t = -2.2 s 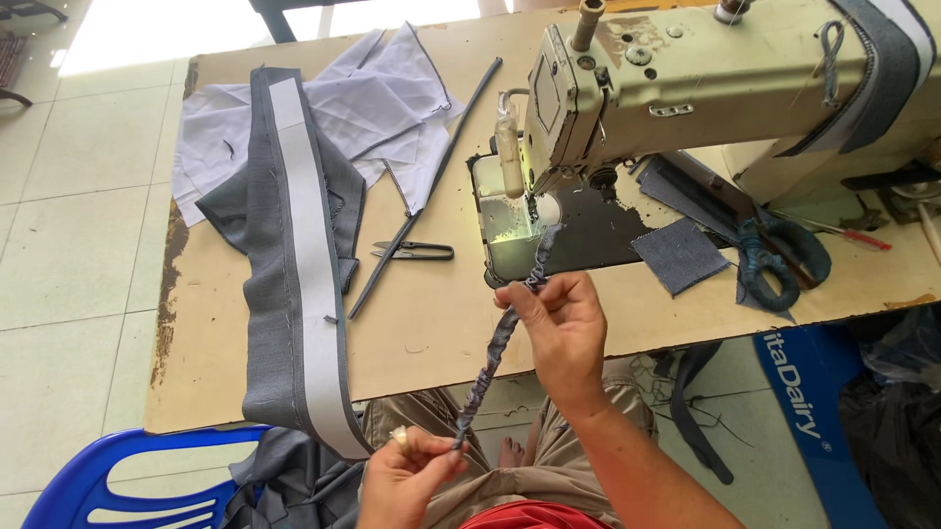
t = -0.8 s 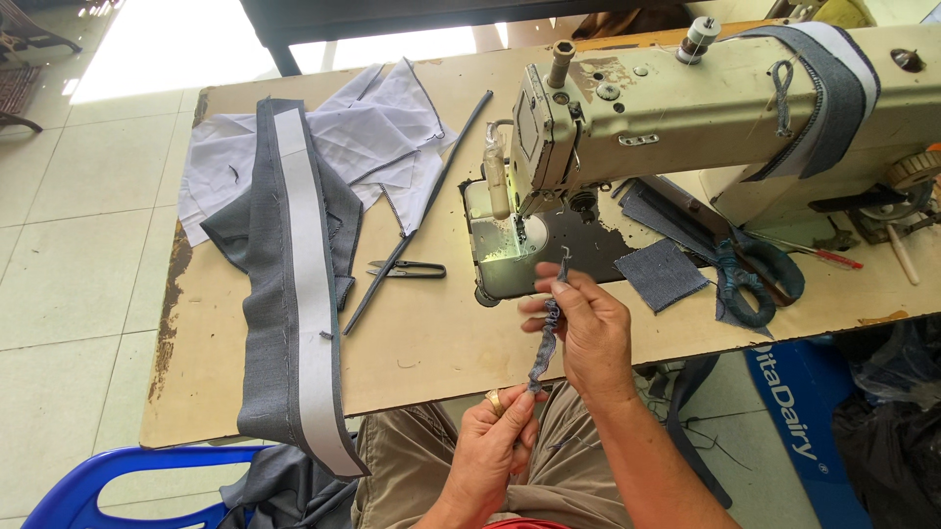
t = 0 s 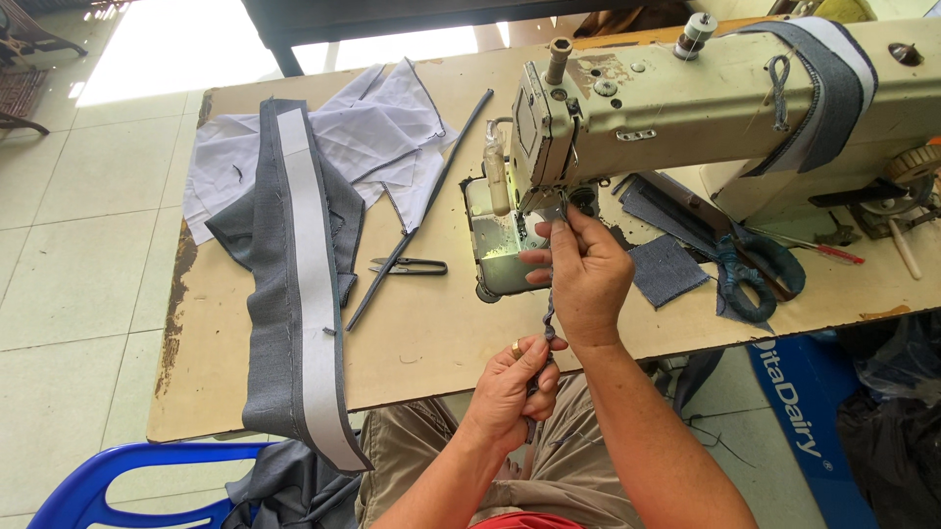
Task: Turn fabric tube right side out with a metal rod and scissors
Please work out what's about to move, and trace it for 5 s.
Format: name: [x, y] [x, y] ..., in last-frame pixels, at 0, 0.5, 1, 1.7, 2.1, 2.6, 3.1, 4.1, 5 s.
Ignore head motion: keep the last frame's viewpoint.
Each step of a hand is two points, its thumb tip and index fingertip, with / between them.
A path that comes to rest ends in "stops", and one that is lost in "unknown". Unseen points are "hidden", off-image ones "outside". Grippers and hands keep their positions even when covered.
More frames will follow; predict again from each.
gray fabric tube: [550, 316] [556, 320] [563, 292] [566, 297] [570, 300] [566, 301] [567, 303] [571, 298] [573, 299]
left hand: [543, 339]/[561, 347] [552, 330]/[573, 330] [560, 328]/[581, 327] [571, 335]/[583, 323] [574, 441]/[569, 389] [566, 426]/[559, 384] [570, 421]/[564, 390] [582, 419]/[581, 404] [604, 420]/[589, 379]
right hand: [559, 222]/[556, 208] [554, 210]/[550, 204] [599, 425]/[588, 418] [583, 428]/[566, 432] [589, 428]/[574, 434] [581, 432]/[567, 437] [582, 437]/[580, 433] [597, 423]/[578, 423] [609, 436]/[592, 436]

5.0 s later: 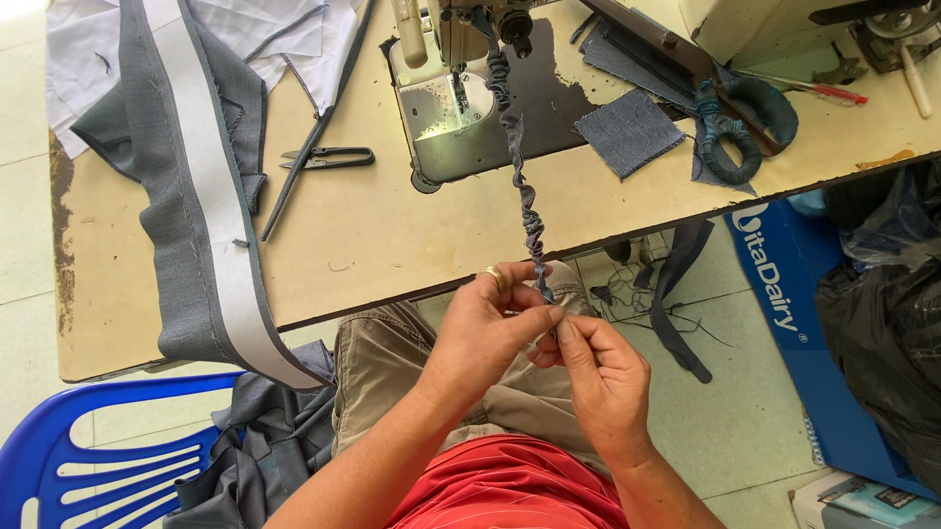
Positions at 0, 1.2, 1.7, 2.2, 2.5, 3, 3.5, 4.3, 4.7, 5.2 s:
left hand: [558, 311]/[544, 270] [562, 283]/[562, 263] [556, 272]/[549, 280] [561, 270]/[555, 291] [557, 272]/[553, 284] [557, 274]/[550, 281] [561, 294]/[561, 294] [522, 301]/[515, 292] [524, 304]/[517, 301] [530, 327]/[520, 322]
right hand: [564, 328]/[548, 331] [569, 322]/[541, 333] [566, 337]/[535, 344] [573, 326]/[537, 319] [566, 329]/[537, 324] [562, 318]/[536, 329] [572, 341]/[544, 347] [532, 340]/[505, 343] [532, 331]/[505, 346] [542, 360]/[514, 365]

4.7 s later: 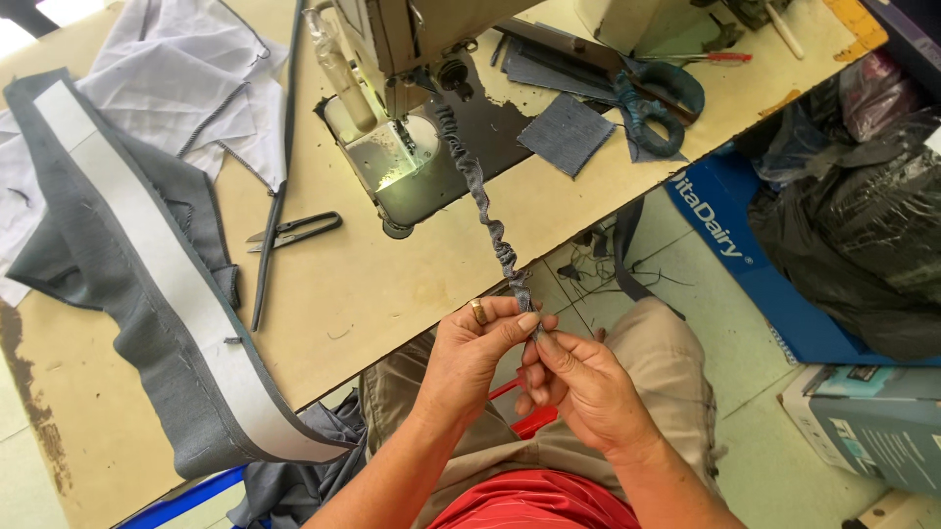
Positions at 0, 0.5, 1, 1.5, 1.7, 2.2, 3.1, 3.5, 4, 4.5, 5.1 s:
gray fabric tube: [484, 209] [490, 219] [494, 218] [494, 221] [495, 227] [495, 230] [486, 246] [479, 242] [497, 256] [501, 262] [504, 254]
left hand: [534, 318]/[525, 316] [546, 337]/[535, 335] [549, 333]/[552, 334] [559, 364]/[568, 345] [569, 374]/[571, 352] [559, 355]/[570, 357] [539, 393]/[553, 391] [533, 395]/[543, 396] [554, 405]/[546, 370] [561, 384]/[553, 359] [565, 359]/[541, 350]
right hand: [543, 338]/[522, 359] [559, 361]/[535, 373] [563, 346]/[530, 362] [567, 365]/[538, 382] [559, 372]/[537, 396] [553, 375]/[528, 396] [530, 391]/[499, 375] [514, 365]/[491, 372] [557, 392]/[538, 415] [559, 397]/[541, 418] [557, 388]/[535, 403]

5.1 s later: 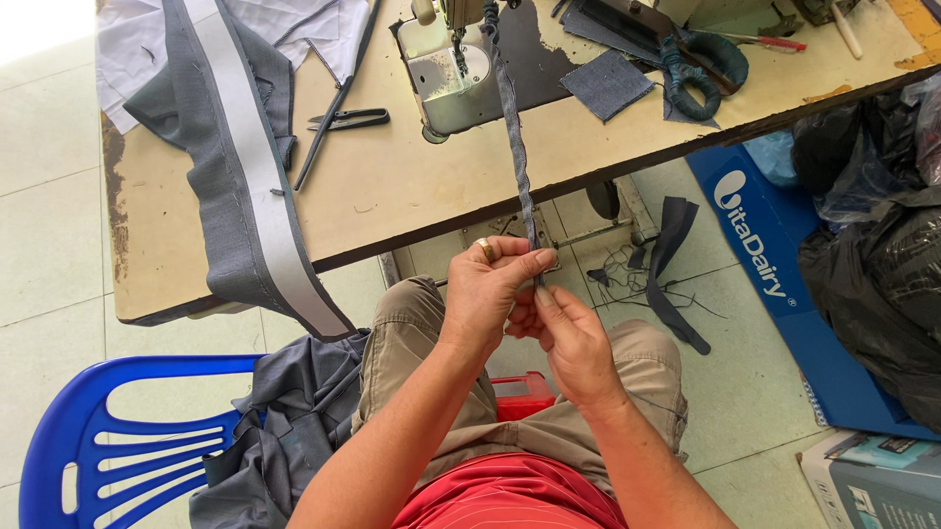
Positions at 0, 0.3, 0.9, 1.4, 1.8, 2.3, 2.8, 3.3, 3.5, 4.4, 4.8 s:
gray fabric tube: [518, 153] [517, 155] [510, 162] [515, 165] [516, 168] [511, 169] [508, 169] [502, 171] [505, 171] [512, 170] [506, 178]
left hand: [552, 257]/[534, 253] [550, 256]/[535, 257] [555, 301]/[553, 286] [548, 269]/[555, 258] [549, 278]/[555, 264] [536, 290]/[546, 268] [535, 273]/[547, 258] [524, 276]/[532, 261] [525, 270]/[535, 260] [546, 254]/[547, 258] [548, 295]/[551, 313]
right hand: [540, 290]/[518, 303] [538, 280]/[518, 297] [545, 315]/[523, 327] [544, 311]/[524, 321] [547, 311]/[525, 323] [543, 314]/[523, 328] [542, 316]/[523, 331] [534, 318]/[517, 328] [533, 318]/[515, 331] [533, 288]/[516, 313] [540, 338]/[531, 367]

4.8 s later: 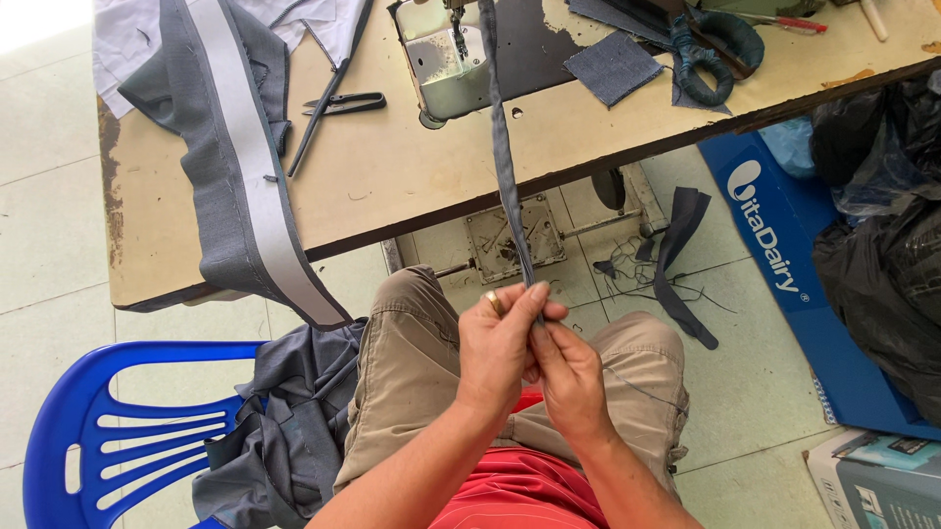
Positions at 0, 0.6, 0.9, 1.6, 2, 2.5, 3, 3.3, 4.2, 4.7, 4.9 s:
gray fabric tube: [503, 165] [509, 172] [520, 179] [531, 177] [541, 147] [536, 137] [546, 168] [552, 174] [540, 170] [558, 202] [553, 208]
thin metal rod: hidden hidden hidden hidden hidden hidden outside outside outside [512, 32] [506, 30]
left hand: [543, 287]/[547, 305] [548, 296]/[550, 299] [567, 293]/[566, 276] [575, 308]/[587, 311] [588, 285]/[579, 288] [599, 285]/[585, 290] [623, 322]/[610, 325] [623, 303]/[610, 308] [605, 313]/[589, 313] [625, 327]/[613, 332] [621, 323]/[609, 327]
right hand: [536, 331]/[526, 360] [540, 315]/[521, 334] [552, 318]/[532, 333] [583, 330]/[566, 348] [614, 324]/[596, 342] [609, 299]/[580, 312] [623, 345]/[600, 366] [633, 349]/[609, 370] [601, 334]/[593, 362] [629, 372]/[614, 392] [629, 364]/[608, 376]

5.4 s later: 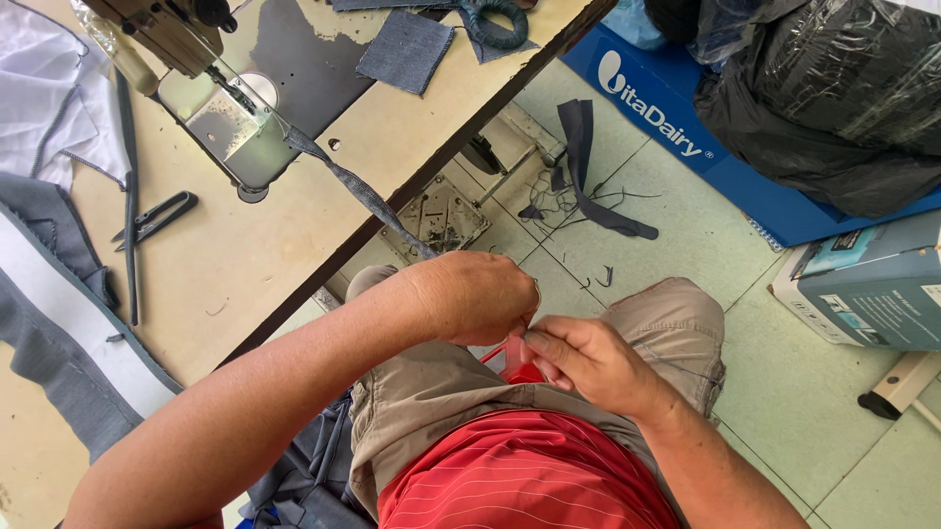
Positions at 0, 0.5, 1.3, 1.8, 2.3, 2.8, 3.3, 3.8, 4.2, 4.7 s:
gray fabric tube: [406, 235] [439, 264] [446, 270] [452, 257] [442, 261] [464, 296] [469, 280] [471, 274] [492, 310] [493, 297]
thin metal rod: [238, 82] [285, 123] [280, 120] [294, 119] [273, 111] [297, 140] [318, 143] [316, 138] [317, 156] [329, 156]
left hand: [516, 326]/[509, 331] [549, 348]/[539, 353] [524, 339]/[514, 349] [543, 329]/[532, 335] [525, 339]/[523, 346] [552, 373]/[556, 377] [552, 344]/[540, 352] [547, 342]/[542, 349] [590, 380]/[589, 388] [572, 348]/[557, 359]
right hand: [535, 335]/[530, 369] [577, 381]/[572, 410] [586, 362]/[578, 392] [572, 350]/[557, 376] [561, 347]/[546, 375] [583, 397]/[581, 424] [598, 384]/[585, 408] [573, 353]/[571, 390] [622, 405]/[613, 432] [625, 383]/[615, 410]

